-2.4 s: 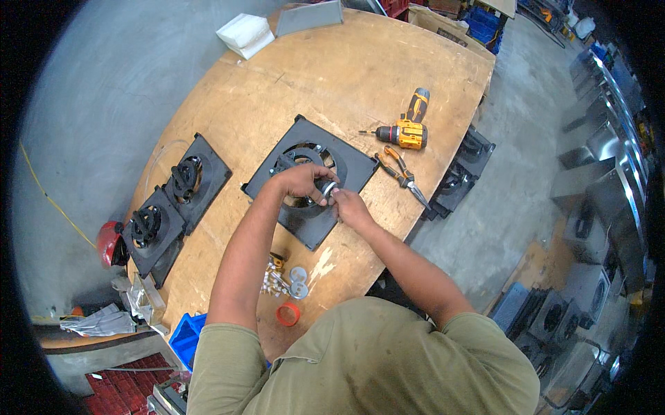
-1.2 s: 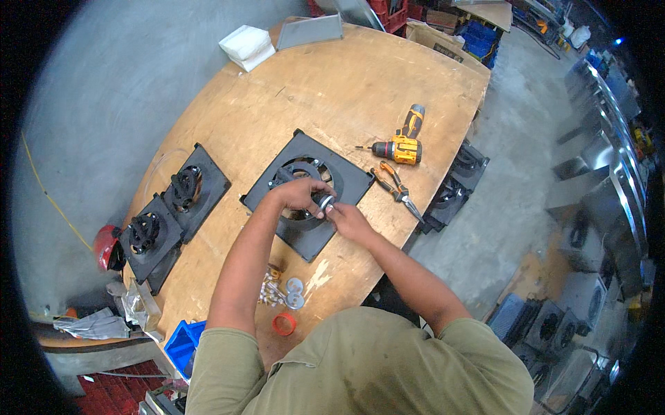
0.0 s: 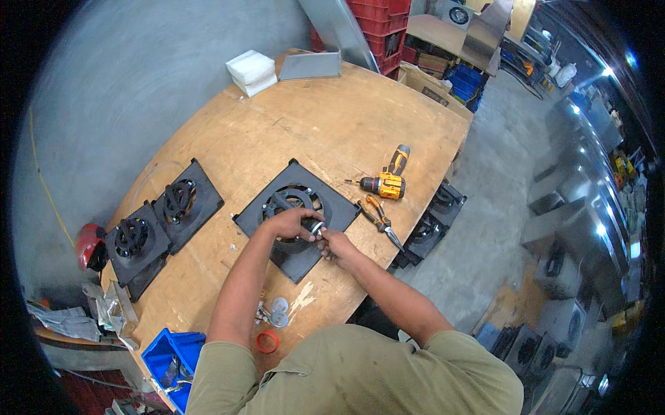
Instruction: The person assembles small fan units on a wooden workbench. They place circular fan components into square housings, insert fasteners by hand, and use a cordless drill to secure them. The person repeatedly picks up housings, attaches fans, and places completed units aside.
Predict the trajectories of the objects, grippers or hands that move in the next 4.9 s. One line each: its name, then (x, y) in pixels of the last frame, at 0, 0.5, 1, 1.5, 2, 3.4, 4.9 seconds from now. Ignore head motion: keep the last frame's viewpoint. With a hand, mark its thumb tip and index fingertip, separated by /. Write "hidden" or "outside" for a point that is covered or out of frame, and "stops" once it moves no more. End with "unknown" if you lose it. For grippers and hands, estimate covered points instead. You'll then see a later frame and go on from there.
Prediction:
black square fan housing: (295, 217) (291, 218) (327, 214) (495, 243) (438, 233) (422, 220) hidden
left hand: (312, 243)/(323, 220) (273, 304)/(264, 282) (254, 302)/(247, 284) (386, 215)/(384, 201) (432, 183)/(430, 171) (431, 187)/(427, 176) (197, 235)/(189, 234)
right hand: (322, 228)/(318, 242) (285, 221)/(290, 213) (371, 221)/(371, 186) (502, 257)/(504, 240) (437, 232)/(432, 227) (419, 228)/(415, 222) (427, 212)/(424, 198)

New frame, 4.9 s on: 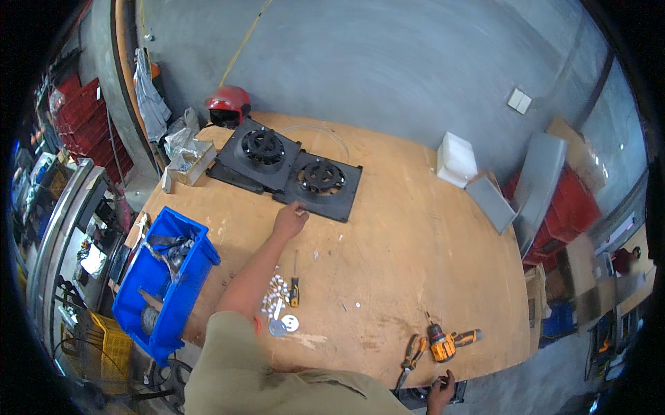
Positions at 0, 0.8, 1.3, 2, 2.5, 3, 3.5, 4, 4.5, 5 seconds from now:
black square fan housing: (260, 151) (254, 156) (306, 255) (372, 290) stops
left hand: (307, 215)/(301, 206) (246, 140)/(243, 143) (291, 212)/(297, 221) (383, 296)/(376, 294) (277, 310)/(270, 300) (276, 313)/(274, 303) (230, 316)/(238, 295) (194, 270)/(196, 260) (186, 257)/(188, 254) (183, 261)/(182, 255)
right hand: (437, 385)/(447, 375) outside (447, 400)/(454, 395) (456, 380)/(461, 375) (398, 355)/(398, 346) (342, 331)/(343, 324) (266, 326)/(267, 323) (326, 348)/(330, 345) (328, 355)/(332, 354) (333, 354)/(337, 353)

